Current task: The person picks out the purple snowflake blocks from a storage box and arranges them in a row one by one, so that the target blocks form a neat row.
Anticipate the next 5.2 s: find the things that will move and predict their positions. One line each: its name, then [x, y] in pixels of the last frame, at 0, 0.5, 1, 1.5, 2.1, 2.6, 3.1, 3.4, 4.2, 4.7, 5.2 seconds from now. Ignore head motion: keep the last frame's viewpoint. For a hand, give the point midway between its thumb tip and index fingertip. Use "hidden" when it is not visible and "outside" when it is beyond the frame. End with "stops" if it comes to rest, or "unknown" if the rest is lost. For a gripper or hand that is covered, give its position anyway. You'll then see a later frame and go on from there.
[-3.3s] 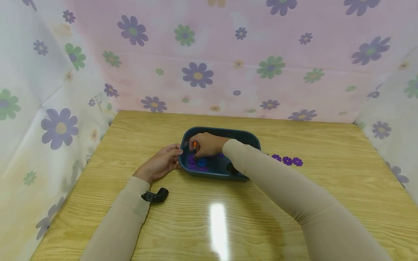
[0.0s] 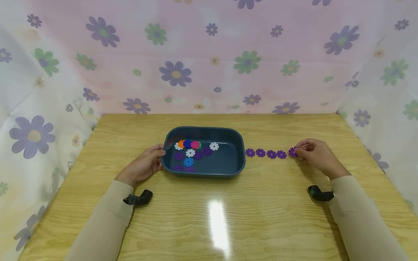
purple snowflake block: [179, 156] [179, 156] [179, 156] [179, 156] [179, 156] [179, 156] [179, 156] [179, 156] [181, 157] [181, 156] [183, 147]
right hand: [300, 150] [298, 152] [297, 152] [295, 145] [229, 129] [188, 140] [181, 154] [180, 157] [182, 157] [182, 157] [185, 147]

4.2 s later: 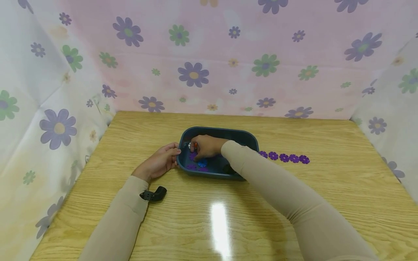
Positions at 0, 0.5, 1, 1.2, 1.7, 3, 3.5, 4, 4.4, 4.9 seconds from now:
purple snowflake block: [193, 156] [193, 155] [196, 146] [203, 139] [250, 124] [318, 145] [316, 156] [315, 157] stops
right hand: [196, 157] [196, 157] [200, 146] [207, 137] [255, 123] [325, 143] [322, 154] [321, 156] stops

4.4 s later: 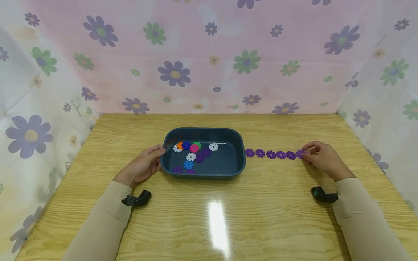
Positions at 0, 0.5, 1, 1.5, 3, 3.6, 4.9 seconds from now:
purple snowflake block: [177, 170] [177, 170] [177, 170] [177, 170] [177, 170] [178, 164] [225, 122]
right hand: [306, 153] [305, 153] [305, 144] [253, 135] [178, 169] [181, 165] [230, 124]

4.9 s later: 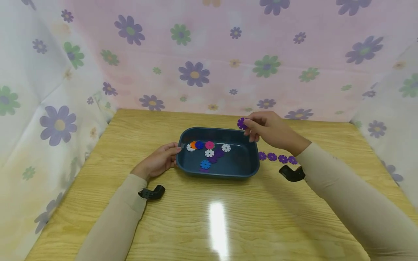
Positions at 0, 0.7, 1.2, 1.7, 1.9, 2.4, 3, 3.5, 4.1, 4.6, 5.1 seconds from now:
purple snowflake block: [242, 124] [303, 139] [321, 146] [325, 155] [324, 157] [324, 161] stops
right hand: [248, 126] [309, 143] [328, 146] [330, 154] [330, 157] [331, 159] [330, 159] [330, 159] [330, 158] [307, 142] [247, 144]

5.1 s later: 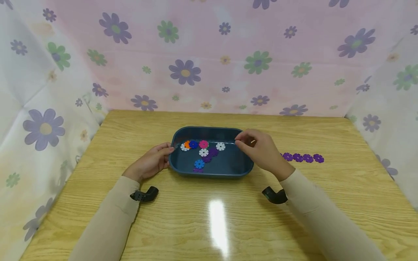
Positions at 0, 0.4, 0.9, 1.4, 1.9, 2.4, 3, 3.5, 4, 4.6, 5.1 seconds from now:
purple snowflake block: [214, 152] [214, 152] [214, 152] [214, 152] [215, 153] [217, 152] [239, 136] [294, 139] [324, 150] [329, 158] [328, 159]
right hand: [240, 142] [218, 145] [214, 149] [215, 150] [218, 152] [219, 152] [245, 136] [300, 138] [330, 149] [335, 157] [334, 158]

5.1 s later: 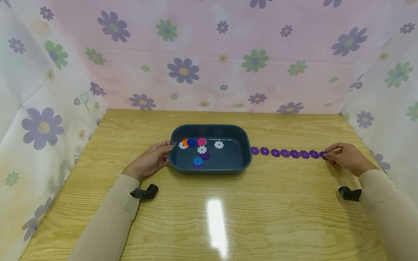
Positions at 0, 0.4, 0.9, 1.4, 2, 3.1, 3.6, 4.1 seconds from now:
purple snowflake block: [206, 155] [206, 155] [206, 155] [206, 155] [206, 155] [207, 153] [209, 149] [237, 138]
right hand: [330, 154] [327, 149] [262, 129] [216, 144] [209, 154] [210, 154] [213, 147] [241, 136]

